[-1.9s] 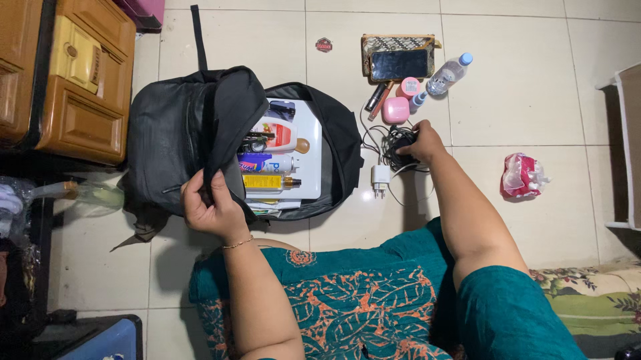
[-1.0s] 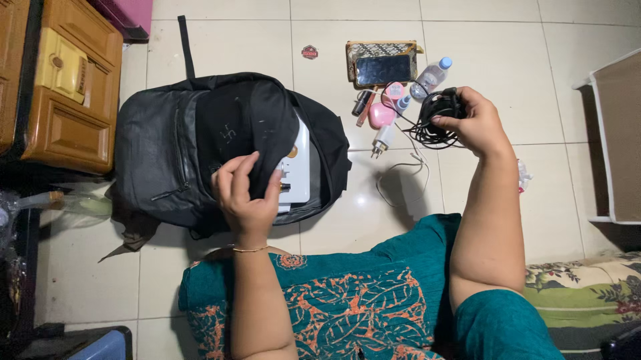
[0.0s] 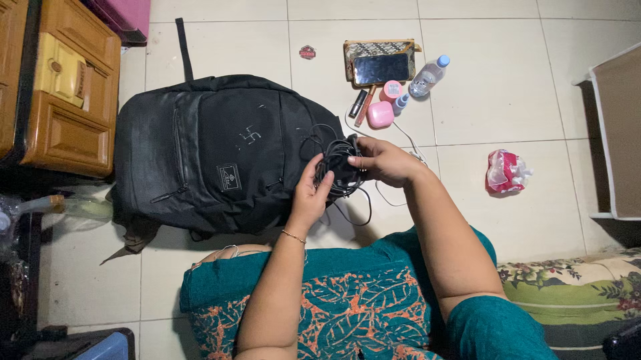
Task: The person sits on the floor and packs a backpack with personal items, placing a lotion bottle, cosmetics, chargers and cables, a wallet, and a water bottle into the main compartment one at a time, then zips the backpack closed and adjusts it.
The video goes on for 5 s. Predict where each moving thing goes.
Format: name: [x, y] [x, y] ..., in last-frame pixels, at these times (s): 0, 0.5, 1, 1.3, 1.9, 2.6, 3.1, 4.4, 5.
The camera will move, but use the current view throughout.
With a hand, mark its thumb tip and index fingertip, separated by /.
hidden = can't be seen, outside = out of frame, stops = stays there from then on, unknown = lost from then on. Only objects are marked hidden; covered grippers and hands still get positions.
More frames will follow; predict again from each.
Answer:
black backpack: [229, 154] [229, 154] [227, 154] [225, 155] [219, 154] [217, 157] [216, 153] [216, 153] [226, 150]
black charger with coiled cable: [342, 168] [367, 138] [357, 122] [333, 127] [280, 151] [254, 165] hidden hidden hidden
left hand: [332, 174]/[326, 154] [328, 187]/[298, 150] [225, 168]/[216, 165] [176, 183]/[175, 184] [184, 191]/[176, 189] [201, 189]/[193, 186] [225, 186]/[216, 181] [232, 184]/[222, 178] [234, 183]/[225, 177]
right hand: [351, 159]/[344, 154] [379, 123]/[370, 122] [377, 117]/[363, 115] [355, 121]/[341, 121] [293, 140]/[298, 145] [250, 145]/[253, 145] [212, 147]/[209, 135] [338, 133]/[340, 124] [405, 115]/[409, 85]

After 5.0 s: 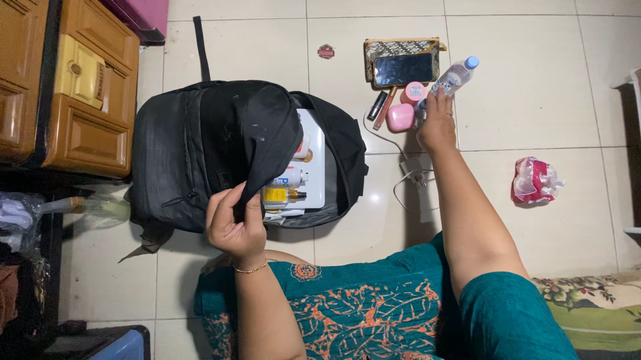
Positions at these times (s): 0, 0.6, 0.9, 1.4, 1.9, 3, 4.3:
small light blue spray bottle: [421, 108] [426, 119] [420, 108] [424, 118] [416, 119] [389, 108] [347, 145]
right hand: [427, 120]/[432, 90] [438, 112]/[441, 114] [444, 97]/[441, 106] [444, 87]/[424, 97] [425, 88]/[414, 101] [396, 114]/[383, 86] [349, 122]/[348, 128]

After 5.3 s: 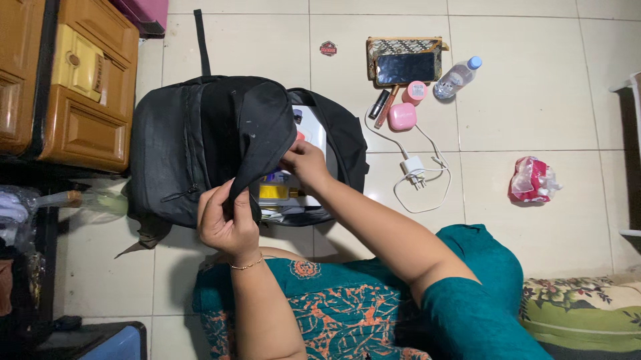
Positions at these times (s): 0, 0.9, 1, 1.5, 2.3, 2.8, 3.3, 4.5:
pink square case: [402, 117] [402, 117] [402, 117] [402, 117] [403, 115] [404, 113] [403, 117] [391, 103]
right hand: [280, 150]/[279, 150] [269, 154]/[272, 145] [276, 156]/[278, 145] [344, 130]/[349, 125] [403, 125]/[422, 111] [394, 124]/[415, 116] [392, 129]/[417, 114] [402, 110]/[402, 89]

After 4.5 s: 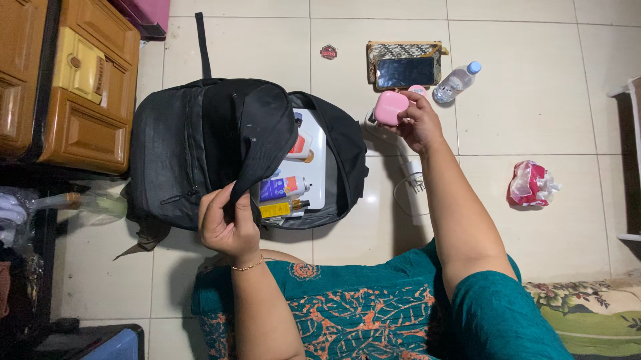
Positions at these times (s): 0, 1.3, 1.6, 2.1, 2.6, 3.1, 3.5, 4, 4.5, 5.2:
pink square case: [391, 108] [380, 109] [374, 110] [351, 116] [318, 134] [289, 155] hidden hidden hidden hidden
right hand: [401, 114]/[402, 93] [390, 121]/[390, 93] [386, 121]/[383, 93] [366, 124]/[361, 100] [336, 135]/[330, 121] [299, 145]/[293, 136] [276, 157]/[274, 152] [275, 151]/[279, 144] [342, 121]/[343, 118] [376, 140]/[379, 120]

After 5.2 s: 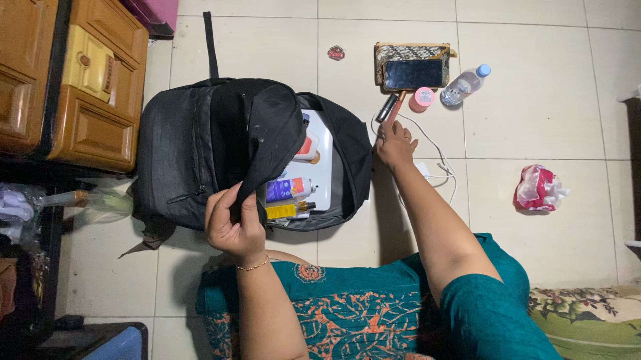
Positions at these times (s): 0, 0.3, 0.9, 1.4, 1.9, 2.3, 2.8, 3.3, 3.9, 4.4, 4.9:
rose-gold lip gloss tube: [394, 111] [398, 113] [407, 111] [390, 105] [389, 105] [387, 102] [358, 116] [318, 157] [311, 165] [306, 169] [306, 173]
right hand: [380, 142]/[383, 122] [390, 140]/[398, 138] [407, 133]/[400, 131] [388, 128]/[377, 124] [373, 124]/[372, 125] [367, 128]/[373, 125] [357, 144]/[361, 134] [348, 163]/[346, 153] [337, 172]/[336, 163] [327, 180]/[329, 171] [328, 180]/[327, 177]

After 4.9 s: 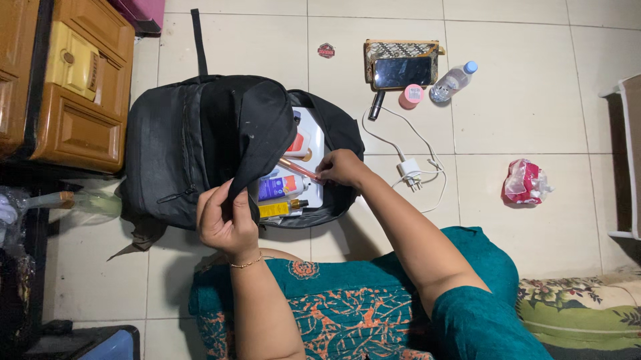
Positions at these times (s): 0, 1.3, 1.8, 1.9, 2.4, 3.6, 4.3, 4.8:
black lipstick tube: [377, 105] [377, 103] [376, 120] [375, 116] [361, 111] [350, 120] [315, 149] [292, 168]
right hand: [321, 177]/[320, 174] [365, 135]/[370, 117] [384, 125]/[390, 123] [386, 122]/[385, 120] [375, 119]/[368, 123] [354, 135]/[350, 127] [328, 156]/[323, 147] [308, 173]/[303, 164]

